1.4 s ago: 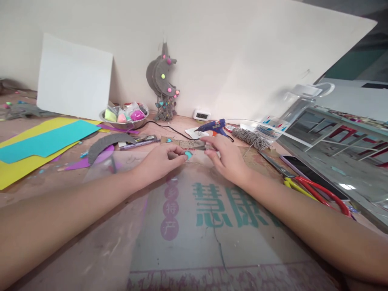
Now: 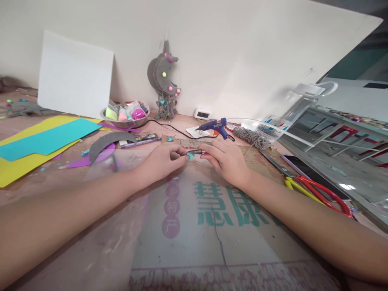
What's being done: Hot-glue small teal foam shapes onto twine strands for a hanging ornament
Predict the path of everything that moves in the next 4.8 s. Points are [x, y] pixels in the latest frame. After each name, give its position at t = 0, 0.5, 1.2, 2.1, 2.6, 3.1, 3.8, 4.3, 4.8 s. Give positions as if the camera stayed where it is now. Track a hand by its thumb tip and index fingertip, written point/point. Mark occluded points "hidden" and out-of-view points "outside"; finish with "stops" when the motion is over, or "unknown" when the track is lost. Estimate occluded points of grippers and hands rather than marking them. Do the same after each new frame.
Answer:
pink craft knife: [197, 152] [203, 142] [198, 151] [198, 151] [197, 151] [205, 144] [209, 146] [213, 148] [213, 148]
right hand: [201, 157]/[200, 148] [207, 148]/[204, 140] [203, 156]/[199, 146] [203, 156]/[199, 148] [203, 156]/[199, 148] [210, 144]/[206, 135] [195, 156]/[193, 157] [193, 160]/[192, 163] [194, 161]/[191, 164]

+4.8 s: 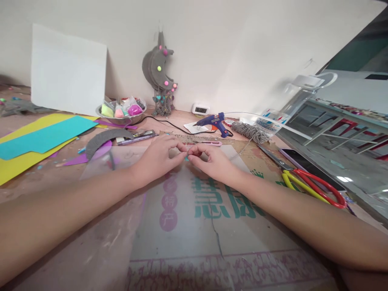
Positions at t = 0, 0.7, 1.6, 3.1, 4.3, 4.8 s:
pink craft knife: [209, 143] hidden [204, 129] [195, 145] stops
right hand: [191, 156]/[189, 159] [198, 144]/[194, 144] [211, 135]/[206, 133] [198, 151]/[193, 141] stops

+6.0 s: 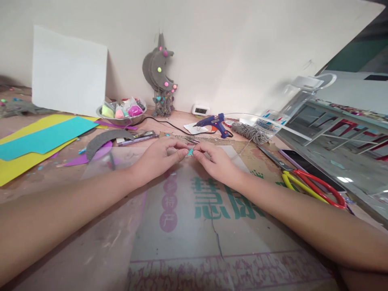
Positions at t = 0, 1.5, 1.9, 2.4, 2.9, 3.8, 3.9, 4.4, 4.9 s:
small teal foam shape: [190, 152] [190, 158] [189, 151] [187, 147] [185, 148] [180, 140] stops
blue hot glue gun: [213, 121] [213, 121] [213, 121] [213, 121] [212, 119] [213, 152] stops
thin twine strand: hidden [190, 165] [212, 163] [210, 162] [207, 162] [186, 155] stops
left hand: [188, 150]/[190, 151] [189, 154]/[188, 160] [189, 148]/[186, 158] [184, 144]/[180, 153] [184, 143]/[180, 153] [176, 138]/[174, 148] stops
right hand: [194, 152]/[193, 157] [194, 151]/[193, 158] [209, 131]/[212, 137] [213, 132]/[216, 126] [209, 126]/[208, 127] [206, 160]/[211, 159] [206, 160]/[211, 159] [202, 161]/[207, 155] [204, 160]/[210, 158]

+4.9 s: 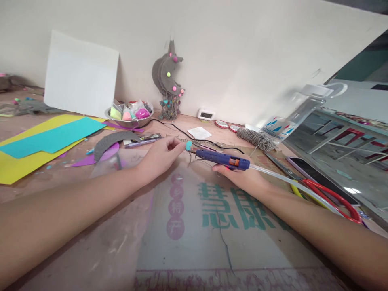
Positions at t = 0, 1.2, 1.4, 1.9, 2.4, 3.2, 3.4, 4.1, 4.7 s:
blue hot glue gun: [221, 158] [221, 158] [221, 158] [222, 157] [221, 158] [236, 133] [234, 120] [217, 125] [219, 124]
thin twine strand: [194, 161] [197, 161] [197, 161] [198, 160] [198, 161] [213, 168] [214, 167] [217, 167] [190, 153]
right hand: [212, 166]/[217, 164] [212, 165]/[219, 167] [212, 165]/[220, 167] [213, 164]/[221, 166] [213, 164]/[218, 164] [228, 138]/[224, 149] [226, 125]/[223, 131] [220, 131]/[223, 126] [194, 153]/[194, 137]

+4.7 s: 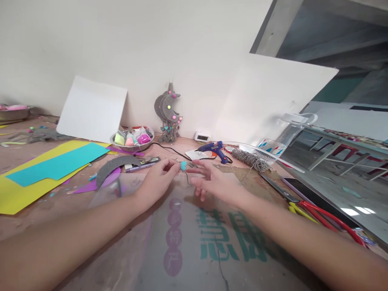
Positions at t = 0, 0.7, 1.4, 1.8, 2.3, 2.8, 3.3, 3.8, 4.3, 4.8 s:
small teal foam shape: [184, 166] [190, 178] [191, 178] [186, 170] [185, 168] [190, 177] [191, 181] [191, 184] [190, 189] [191, 186]
thin twine strand: [187, 178] [193, 174] [196, 172] [192, 168] [192, 170] [193, 173] [193, 175] [193, 176] stops
left hand: [180, 163]/[178, 173] [188, 174]/[185, 182] [188, 175]/[184, 183] [184, 167]/[179, 177] [183, 166]/[179, 175] [188, 173]/[184, 182] [189, 177]/[186, 185] [187, 174]/[192, 163] [189, 178]/[199, 173] [187, 178]/[196, 176]
right hand: [190, 179]/[190, 162] [198, 174]/[196, 175] [202, 167]/[204, 170] [200, 174]/[197, 166] [192, 184]/[185, 186] [197, 175]/[190, 169] [197, 177]/[189, 175] [196, 179]/[188, 176] [193, 183]/[189, 185] [194, 181]/[196, 180]

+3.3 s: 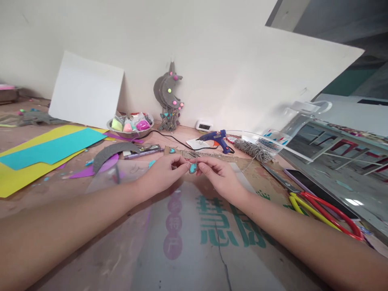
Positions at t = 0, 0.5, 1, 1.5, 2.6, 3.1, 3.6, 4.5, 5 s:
small teal foam shape: [193, 168] [192, 171] [192, 177] [193, 173] [194, 168] [190, 160] [192, 162] [192, 162] [190, 158]
left hand: [190, 164]/[187, 173] [189, 161]/[194, 150] [191, 165]/[201, 161] [188, 166]/[197, 163] [192, 164]/[191, 172] [188, 159]/[186, 166] [188, 162]/[187, 168] [188, 162]/[187, 169] [186, 160]/[186, 166]
right hand: [199, 164]/[191, 162] [197, 167]/[189, 163] [195, 170]/[191, 172] [196, 168]/[197, 167] [199, 163]/[199, 163] [201, 160]/[201, 164] [196, 166]/[194, 166] [195, 166]/[193, 166] [203, 158]/[198, 162]

